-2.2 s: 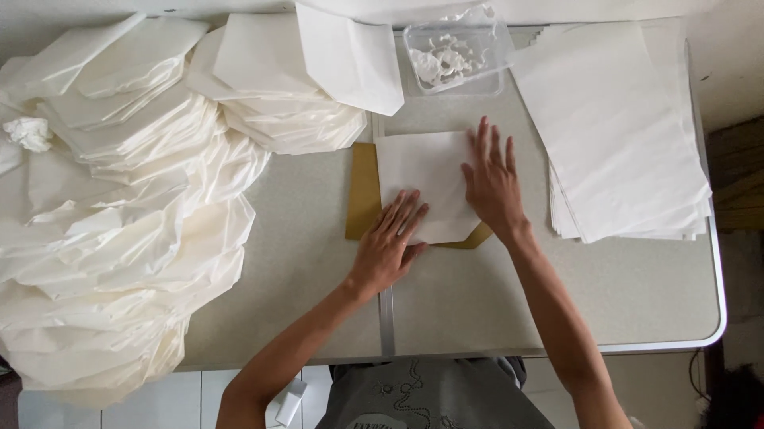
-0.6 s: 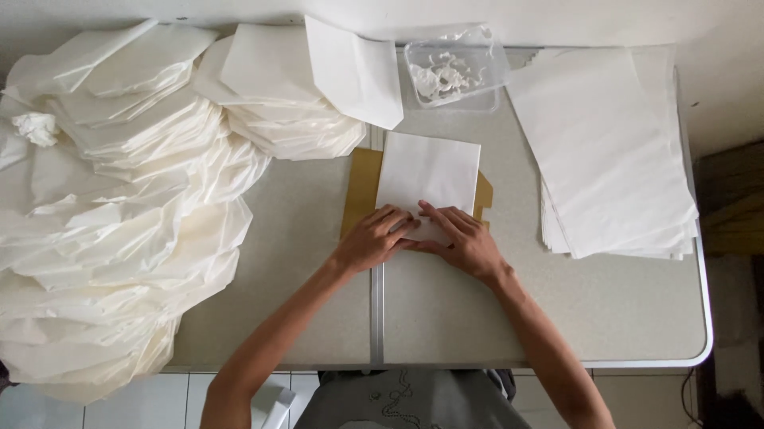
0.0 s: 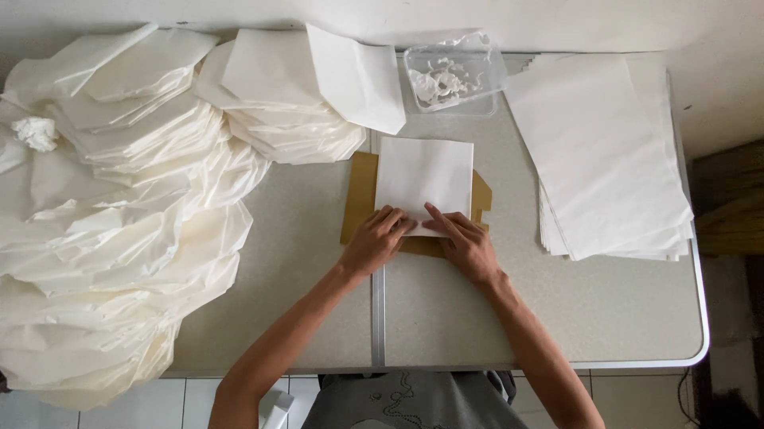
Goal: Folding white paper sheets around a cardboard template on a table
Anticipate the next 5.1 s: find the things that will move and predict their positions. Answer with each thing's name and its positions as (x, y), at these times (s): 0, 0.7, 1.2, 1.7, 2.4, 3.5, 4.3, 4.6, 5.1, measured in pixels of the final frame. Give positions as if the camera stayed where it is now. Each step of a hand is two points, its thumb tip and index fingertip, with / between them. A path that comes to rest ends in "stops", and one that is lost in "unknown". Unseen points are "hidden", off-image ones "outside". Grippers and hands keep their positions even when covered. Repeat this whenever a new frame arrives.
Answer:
left hand: (404, 234)/(409, 228) (404, 230)/(403, 227) (415, 235)/(415, 227) (411, 229)/(413, 227) (399, 224)/(410, 222) (410, 237)/(411, 224) (402, 224)/(421, 207) (411, 243)/(419, 209) (413, 236)/(415, 204)
right hand: (442, 229)/(427, 205) (442, 227)/(436, 198) (424, 235)/(422, 205) (432, 234)/(433, 207) (436, 234)/(427, 217) (432, 235)/(422, 206) (433, 224)/(423, 201) (433, 232)/(418, 199) (440, 229)/(440, 195)

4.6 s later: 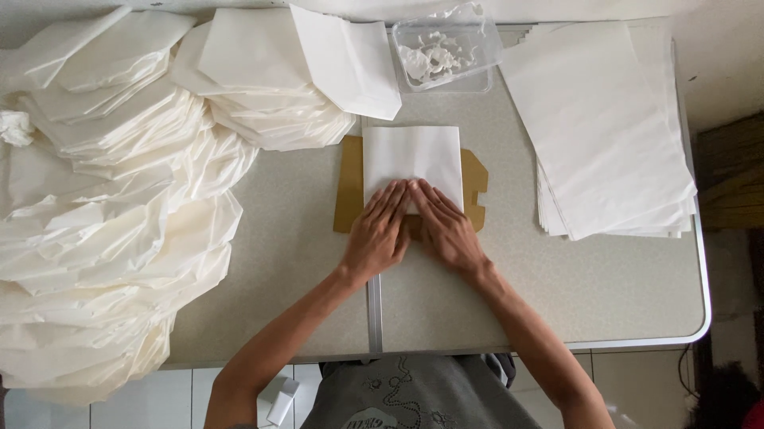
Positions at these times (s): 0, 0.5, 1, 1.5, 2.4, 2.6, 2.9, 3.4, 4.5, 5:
folded white paper bag: (412, 169) (408, 168) (409, 170) (422, 176) (333, 65) (339, 65) (332, 64) (307, 56) (266, 45) (266, 45)
yellow-brown cardboard template: (350, 182) (350, 182) (350, 182) (350, 182) (395, 191) (393, 188) (395, 188) (396, 190) (406, 189) (411, 194)
left hand: (405, 226)/(412, 191) (407, 219)/(408, 186) (406, 218)/(407, 199) (411, 224)/(416, 225) (400, 207)/(401, 209) (400, 207)/(403, 206) (398, 210)/(405, 202) (398, 211)/(406, 203) (407, 215)/(406, 206) (426, 249)/(422, 203)
right hand: (427, 215)/(410, 181) (435, 211)/(433, 176) (428, 219)/(435, 181) (428, 220)/(408, 205) (361, 113)/(352, 78) (347, 136)/(356, 70) (332, 116)/(342, 62) (374, 103)/(311, 72) (403, 135)/(393, 122) (544, 145)/(558, 116)

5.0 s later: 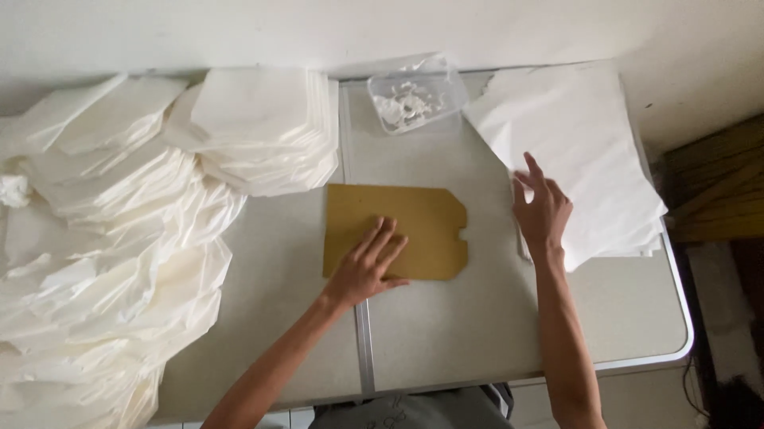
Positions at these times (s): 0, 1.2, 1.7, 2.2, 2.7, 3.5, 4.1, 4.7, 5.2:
yellow-brown cardboard template: (396, 231) (390, 167) (372, 218) (414, 229) (442, 237) (416, 214) (422, 221) (416, 219) (414, 214)
white paper sheet: (567, 161) (421, 248) (449, 270) (449, 270) (400, 273) (422, 248) (414, 236) (410, 235) (410, 243)
left hand: (415, 283)/(408, 239) (322, 187)/(324, 171) (372, 178)/(369, 173) (432, 199)/(445, 180) (367, 231)/(366, 208) (377, 218)/(368, 207) (373, 224)/(376, 202) (367, 213)/(368, 196) (375, 216)/(364, 195)
right hand: (517, 179)/(526, 153) (386, 291)/(364, 282) (531, 236)/(497, 251) (454, 224)/(459, 173) (480, 226)/(488, 174) (448, 214)/(486, 175) (451, 208)/(487, 168) (448, 213)/(475, 174) (450, 214)/(473, 175)

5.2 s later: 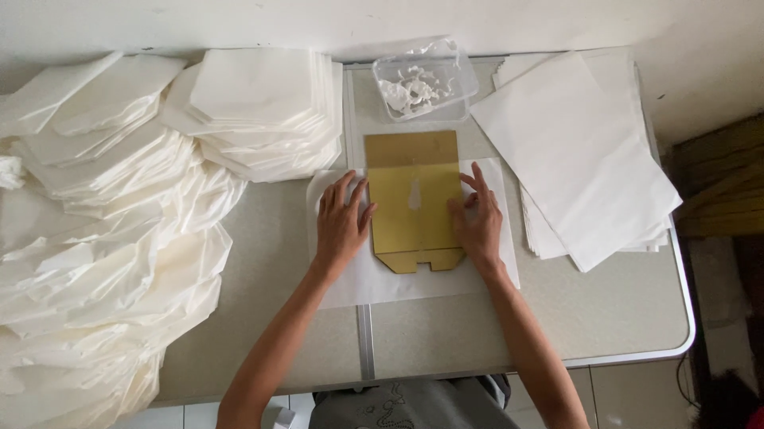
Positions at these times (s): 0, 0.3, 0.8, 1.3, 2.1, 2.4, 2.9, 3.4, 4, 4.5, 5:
white paper sheet: (413, 235) (409, 237) (411, 227) (410, 236) (413, 239) (417, 239) (418, 236) (414, 236) (382, 246) (381, 249) (389, 252)
left hand: (376, 204)/(365, 183) (373, 213)/(367, 182) (368, 209)/(365, 180) (369, 209)/(364, 180) (370, 214)/(364, 182) (395, 243)/(380, 188) (397, 257)/(387, 195) (396, 258)/(388, 197) (398, 256)/(387, 196) (392, 216)/(384, 190) (427, 179)/(440, 166)
right hand: (452, 203)/(477, 164) (453, 202)/(474, 168) (451, 199)/(468, 167) (475, 195)/(487, 167) (487, 195)/(511, 146) (485, 192)/(513, 144) (503, 192)/(532, 152) (501, 191)/(529, 153) (428, 194)/(425, 157) (427, 195)/(432, 168) (441, 184)/(464, 148)

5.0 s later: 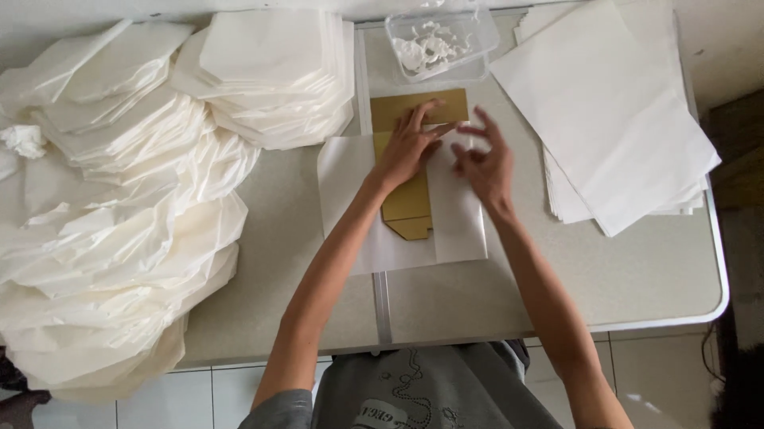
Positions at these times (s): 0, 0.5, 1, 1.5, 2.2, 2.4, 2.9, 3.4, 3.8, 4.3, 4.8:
left hand: (443, 140)/(456, 126) (443, 140)/(455, 133) (442, 141)/(450, 131) (426, 147)/(428, 151) (442, 143)/(447, 118) (442, 145)/(449, 120) (441, 144)/(451, 128) (432, 140)/(458, 140) (432, 142)/(457, 143) (434, 143)/(458, 140) (437, 146)/(437, 144)
right hand: (458, 145)/(483, 105) (464, 210)/(502, 146) (482, 274)/(496, 183) (427, 146)/(441, 108) (434, 229)/(441, 191) (440, 241)/(442, 204) (473, 264)/(444, 247) (458, 273)/(445, 251) (486, 172)/(518, 134) (469, 208)/(501, 139) (481, 272)/(497, 199)

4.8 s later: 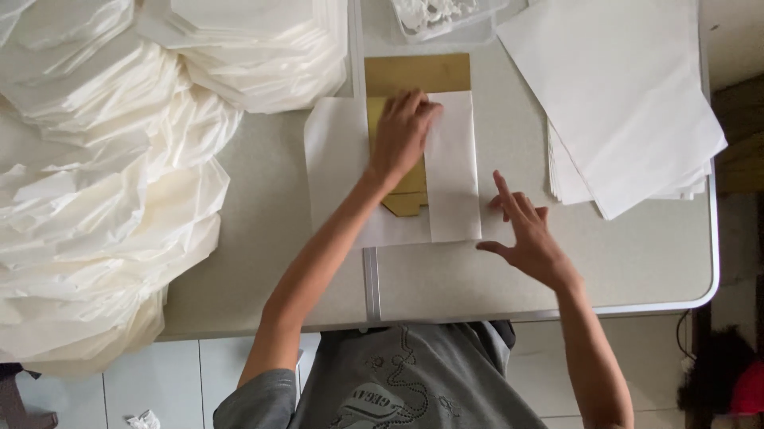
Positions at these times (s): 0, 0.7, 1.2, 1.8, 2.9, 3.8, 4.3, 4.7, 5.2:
yellow-brown cardboard template: (414, 161) (414, 135) stops
left hand: (435, 116)/(436, 114) (442, 172)/(432, 115) (441, 166)/(430, 117) (435, 162)/(423, 124) (435, 165)/(422, 125) (439, 166)/(412, 105) stops
right hand: (475, 251)/(496, 176) (399, 53)/outside (424, 41)/(439, 7) (442, 112)/(431, 104) (454, 110)/(433, 76) (458, 124)/(431, 83) (456, 124)/(437, 74) (454, 126)/(425, 108) (460, 130)/(429, 106)

